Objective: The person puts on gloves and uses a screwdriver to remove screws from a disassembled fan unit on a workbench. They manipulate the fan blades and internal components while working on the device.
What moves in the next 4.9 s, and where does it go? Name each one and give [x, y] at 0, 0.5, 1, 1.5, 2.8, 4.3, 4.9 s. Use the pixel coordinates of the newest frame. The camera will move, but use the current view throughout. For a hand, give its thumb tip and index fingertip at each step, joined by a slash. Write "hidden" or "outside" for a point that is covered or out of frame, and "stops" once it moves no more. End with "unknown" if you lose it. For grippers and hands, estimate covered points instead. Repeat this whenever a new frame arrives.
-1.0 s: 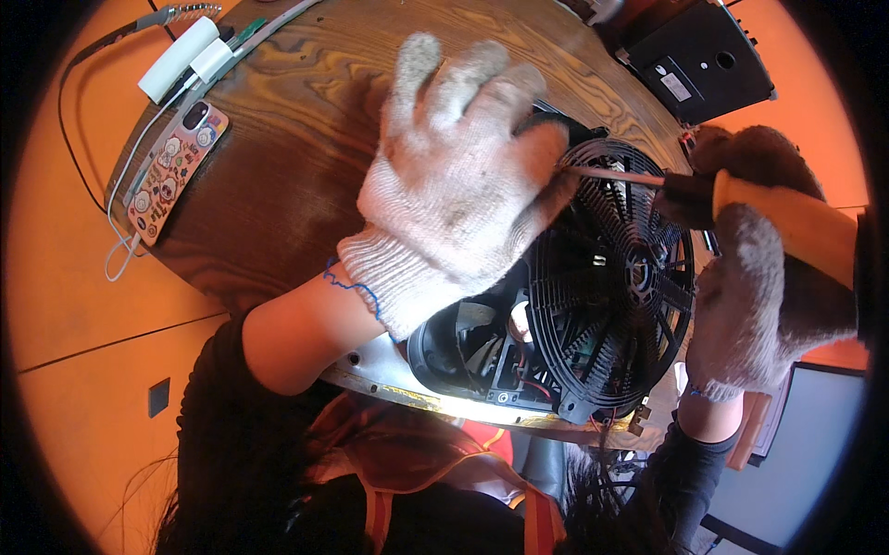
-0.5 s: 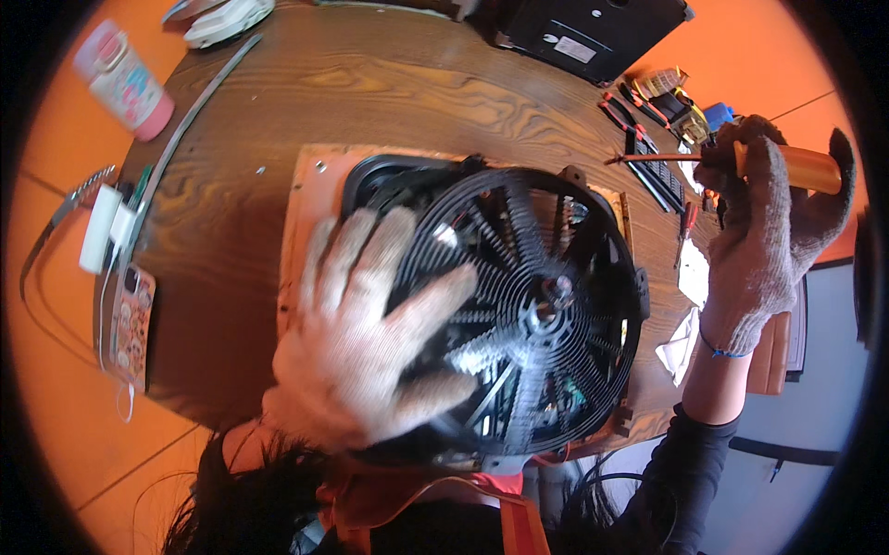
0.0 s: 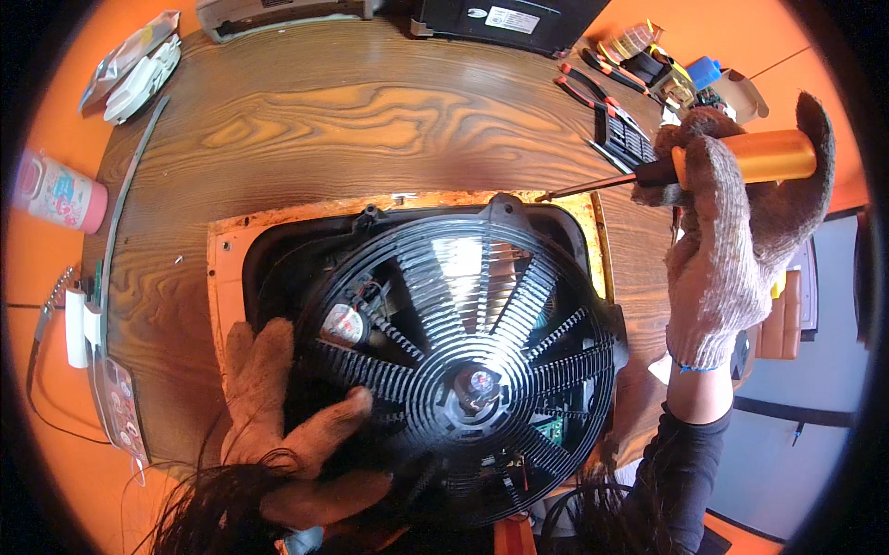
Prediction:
orange-handled screwdriver: [681, 168] [643, 171] [630, 174] [624, 185] [612, 125] [600, 97] [596, 95]
small metal screw: [542, 198] [514, 205] [510, 206] [508, 206] hidden hidden hidden
left hand: [369, 471]/[357, 408] [347, 453]/[343, 392] [357, 461]/[350, 398] [365, 482]/[351, 408] [379, 437]/[358, 372] [381, 414]/[360, 346] [390, 429]/[364, 351]
right hand: [698, 141]/[787, 90] [648, 154]/[735, 81] [606, 164]/[653, 100] [590, 182]/[642, 111] [622, 75]/outside [589, 73]/outside [575, 63]/outside

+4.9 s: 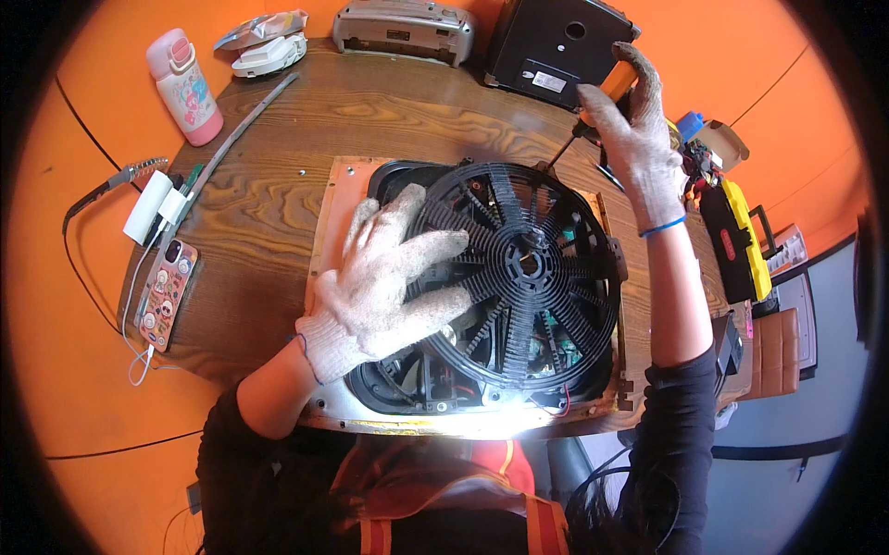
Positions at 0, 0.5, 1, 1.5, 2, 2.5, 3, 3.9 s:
orange-handled screwdriver: [592, 112] [592, 122] [592, 113] [610, 124] [591, 120] [597, 121] [605, 129] [617, 144]
left hand: [458, 306]/[451, 241] [452, 304]/[449, 240] [460, 308]/[457, 240] [473, 304]/[468, 235] [473, 306]/[466, 236] [475, 303]/[469, 234] [472, 303]/[468, 236] [441, 302]/[447, 238]
right hand: [580, 94]/[610, 55] [590, 96]/[621, 57] [586, 100]/[623, 57] [614, 99]/[648, 63] [599, 97]/[614, 55] [600, 103]/[614, 56] [608, 105]/[640, 73] [625, 118]/[654, 107]

